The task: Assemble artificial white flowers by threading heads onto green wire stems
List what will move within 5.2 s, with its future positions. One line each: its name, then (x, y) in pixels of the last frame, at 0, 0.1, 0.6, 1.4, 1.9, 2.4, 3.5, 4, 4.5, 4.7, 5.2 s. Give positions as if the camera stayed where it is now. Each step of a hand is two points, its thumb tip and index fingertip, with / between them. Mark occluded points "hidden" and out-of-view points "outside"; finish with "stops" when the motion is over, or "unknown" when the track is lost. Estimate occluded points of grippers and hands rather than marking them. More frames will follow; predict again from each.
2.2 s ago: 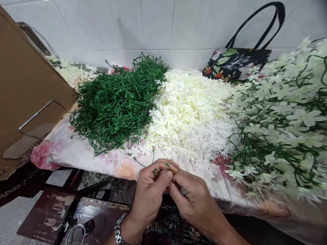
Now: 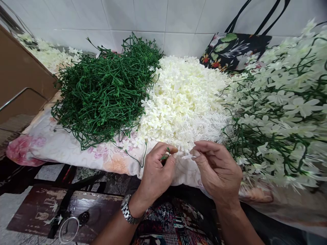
green wire stem: (165, 156) (167, 159) (156, 162) (153, 152) (153, 159) (151, 163) (151, 160) (153, 165) (162, 178) (164, 179) (169, 171)
white flower head: (186, 157) (185, 158) (174, 161) (174, 154) (169, 159) (171, 162) (172, 162) (171, 162) (178, 171) (177, 173) (179, 167)
left hand: (175, 156)/(179, 155) (180, 160)/(183, 162) (160, 157)/(167, 158) (161, 150)/(161, 156) (165, 158)/(166, 163) (166, 161)/(167, 165) (168, 161)/(166, 163) (164, 161)/(170, 163) (167, 171)/(179, 171) (166, 172)/(177, 176) (169, 166)/(177, 175)
right hand: (195, 153)/(193, 145) (194, 154)/(191, 149) (180, 160)/(176, 163) (179, 154)/(175, 156) (177, 159)/(173, 163) (178, 161)/(174, 166) (174, 165)/(172, 159) (177, 162)/(174, 166) (184, 168)/(183, 174) (184, 170)/(180, 173) (185, 165)/(182, 169)

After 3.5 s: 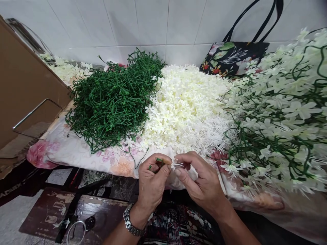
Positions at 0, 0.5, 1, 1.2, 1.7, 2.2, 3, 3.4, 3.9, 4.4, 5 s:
green wire stem: (155, 163) (158, 167) (165, 180) (168, 181) (173, 174) (174, 175) (167, 171) (166, 172) (169, 174) (170, 175) (163, 170)
white flower head: (175, 165) (175, 164) (181, 173) (180, 175) (182, 170) (180, 167) (178, 165) (180, 168) (178, 170) (176, 169) (180, 166)
left hand: (171, 164)/(170, 165) (168, 164)/(173, 166) (170, 173)/(182, 173) (169, 175)/(180, 178) (173, 169)/(180, 178) (173, 168)/(179, 177) (172, 167)/(177, 177) (172, 168)/(179, 177) (171, 169)/(178, 178) (170, 169)/(172, 181) (173, 166)/(179, 174)
right hand: (177, 167)/(175, 162) (180, 165)/(177, 169) (186, 170)/(186, 175) (187, 172)/(183, 175) (188, 168)/(185, 172) (184, 165)/(182, 168) (182, 167)/(181, 162) (187, 168)/(183, 168) (185, 168)/(180, 170) (181, 166)/(178, 171) (184, 168)/(182, 169)

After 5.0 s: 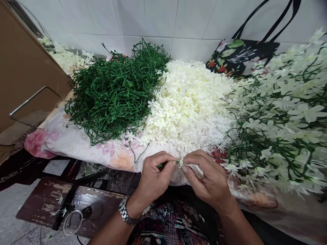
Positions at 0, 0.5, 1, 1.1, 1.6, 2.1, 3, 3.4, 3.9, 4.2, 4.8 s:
green wire stem: (163, 165) (167, 165) (168, 162) (172, 161) (160, 162) (158, 164) (153, 167) (153, 175) (146, 175) (148, 178) (146, 170)
white flower head: (180, 162) (182, 162) (181, 162) (185, 163) (169, 188) (165, 191) (157, 196) (159, 202) (149, 205) (154, 208) (148, 201)
white flower head: hidden hidden hidden hidden hidden hidden (174, 163) (172, 165) (169, 172) (170, 172) (169, 165)
left hand: (174, 161)/(179, 169) (175, 161)/(181, 169) (173, 160)/(178, 159) (170, 158)/(175, 153) (163, 148)/(169, 147) (172, 146)/(178, 149) (171, 161)/(175, 164) (167, 164)/(175, 170) (168, 168)/(170, 169) (168, 170)/(174, 172) (168, 164)/(169, 167)
right hand: (185, 164)/(183, 165) (187, 161)/(185, 164) (185, 160)/(183, 164) (188, 163)/(186, 166) (191, 162)/(187, 165) (188, 152)/(186, 160) (181, 163)/(175, 170) (181, 169)/(173, 175) (178, 172)/(172, 176) (177, 175)/(170, 175) (172, 176)/(175, 157)

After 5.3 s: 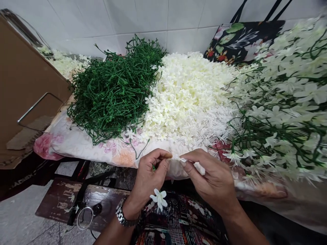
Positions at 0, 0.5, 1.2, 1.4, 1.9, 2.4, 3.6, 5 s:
green wire stem: (154, 168) (166, 162) (169, 163) (166, 161) (163, 161) (165, 162) (163, 164) (172, 161)
white flower head: (159, 199) (166, 206) (175, 204) (175, 191) (171, 188) (173, 181) (172, 183) (159, 202)
left hand: (169, 161)/(173, 162) (173, 163)/(175, 161) (174, 162)/(175, 154) (173, 158)/(174, 161) (169, 159)/(172, 162) (166, 158)/(172, 165) (166, 159)/(171, 166) (168, 160)/(174, 155)
right hand: (183, 163)/(179, 163) (178, 160)/(173, 162) (179, 161)/(174, 162) (181, 158)/(177, 158) (184, 159)/(181, 162) (182, 156)/(177, 161) (186, 162)/(181, 157) (191, 160)/(186, 164)

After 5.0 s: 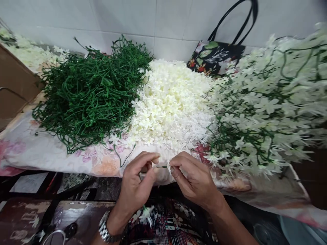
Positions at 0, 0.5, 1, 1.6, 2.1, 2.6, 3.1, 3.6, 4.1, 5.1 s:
green wire stem: (122, 164) (131, 152) (134, 160) (142, 158) (146, 163) (140, 162) (140, 162) (140, 161) (140, 161) (143, 169)
left hand: (155, 167)/(162, 161) (129, 154)/(130, 153) (127, 164)/(135, 163) (142, 156)/(147, 158) (148, 156)/(152, 161) (146, 156)/(145, 161) (145, 156)/(145, 162) (146, 156)/(145, 162) (146, 157)/(145, 163) (146, 160)/(151, 166)

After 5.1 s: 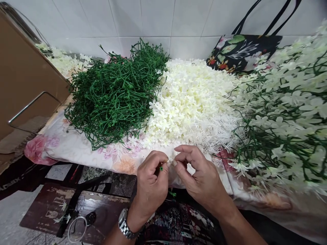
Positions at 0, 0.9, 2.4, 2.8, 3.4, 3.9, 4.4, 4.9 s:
green wire stem: (161, 171) (170, 186) (157, 171) (160, 167) (173, 172) stops
white flower head: (171, 161) (176, 167) (174, 170) (179, 168) (181, 173) (178, 170) stops
left hand: (164, 162)/(170, 169) (164, 175)/(179, 173) (172, 166)/(170, 169) (170, 166)/(176, 167) (170, 173)/(181, 169) (169, 171)/(179, 175) (168, 169)/(176, 178) (167, 170)/(173, 182)
right hand: (179, 161)/(175, 152) (183, 168)/(178, 169) (179, 170)/(174, 170) (185, 167)/(181, 169) (189, 172)/(180, 176) (185, 169)/(179, 174) (182, 169)/(178, 173) (182, 169)/(178, 174)

